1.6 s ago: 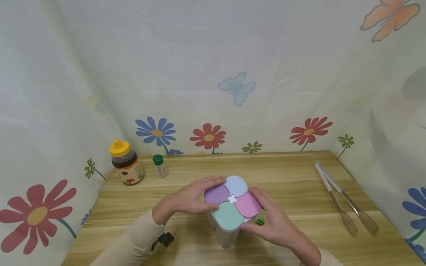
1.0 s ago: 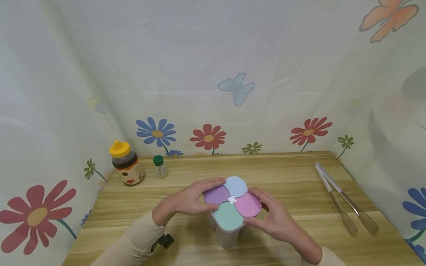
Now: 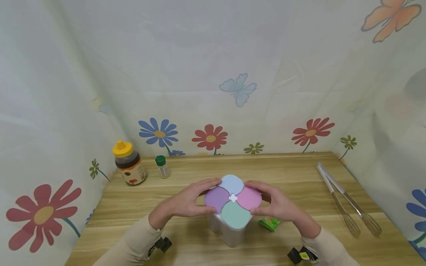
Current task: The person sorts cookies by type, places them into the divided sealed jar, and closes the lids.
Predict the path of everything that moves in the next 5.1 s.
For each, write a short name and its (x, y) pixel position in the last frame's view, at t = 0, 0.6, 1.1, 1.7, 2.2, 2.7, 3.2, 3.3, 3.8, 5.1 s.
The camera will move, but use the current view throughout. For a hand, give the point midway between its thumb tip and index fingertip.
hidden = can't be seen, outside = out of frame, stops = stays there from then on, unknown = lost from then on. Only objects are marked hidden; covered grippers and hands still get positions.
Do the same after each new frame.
mint green flip lid: (236, 215) (240, 215) (242, 214) (243, 212) (243, 210) stops
left hand: (216, 193) (215, 194) (213, 194) (212, 196) (212, 196) (213, 197) (213, 197) (213, 197) (214, 196) (230, 205)
right hand: (242, 196) (243, 192) (241, 190) (241, 187) (242, 185) unknown

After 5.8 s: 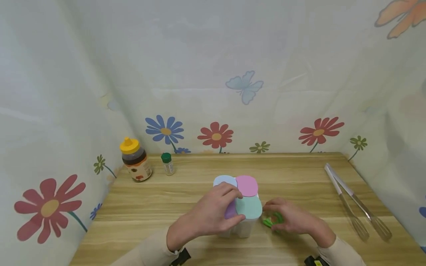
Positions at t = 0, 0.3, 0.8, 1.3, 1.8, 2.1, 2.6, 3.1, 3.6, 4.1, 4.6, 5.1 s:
green cookie packet: (274, 219) (274, 219) (275, 220) (275, 221) (272, 221) (272, 222) (272, 222) (273, 222) (271, 218) (273, 212) (273, 207) (274, 207)
mint green flip lid: (249, 207) (249, 207) (249, 207) (249, 207) (249, 207) (249, 207) (248, 207) (249, 206) (250, 203) (250, 201) (249, 199) (247, 197)
right hand: (261, 216) (263, 216) (265, 217) (268, 219) (267, 217) (266, 217) (270, 220) (270, 220) (268, 217) (269, 212) (268, 202) (268, 201)

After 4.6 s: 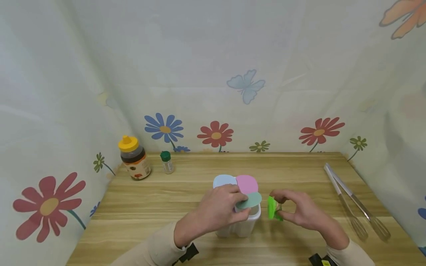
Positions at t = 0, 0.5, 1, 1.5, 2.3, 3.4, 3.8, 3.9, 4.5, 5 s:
green cookie packet: (274, 208) (274, 208) (273, 205) (271, 202) (265, 201) (256, 203) (252, 203) (252, 203) (249, 205) (248, 207)
mint green flip lid: (249, 200) (247, 198) (247, 196) (247, 194) (246, 192) stops
left hand: (243, 204) (242, 202) (241, 200) (241, 197) (240, 195) stops
right hand: (268, 203) (268, 202) (268, 200) (266, 196) (262, 195) (252, 196) (249, 197) (248, 198) (245, 199) (245, 202)

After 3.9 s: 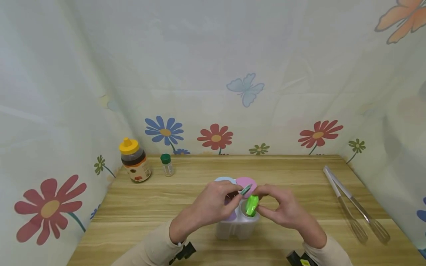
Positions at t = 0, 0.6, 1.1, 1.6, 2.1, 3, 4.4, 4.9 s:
green cookie packet: (252, 205) (249, 206) (248, 208) (247, 209) (243, 231) stops
right hand: (248, 199) (245, 201) (245, 203) (244, 209) (245, 213) (252, 203) (268, 210) (273, 213)

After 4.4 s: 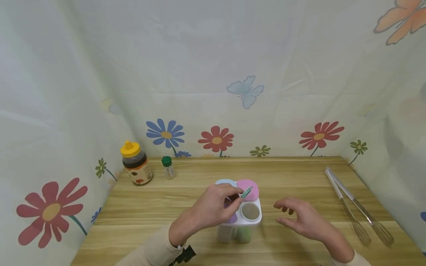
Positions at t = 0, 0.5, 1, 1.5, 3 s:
right hand: (270, 212) (274, 215) (283, 215) (287, 219) unknown

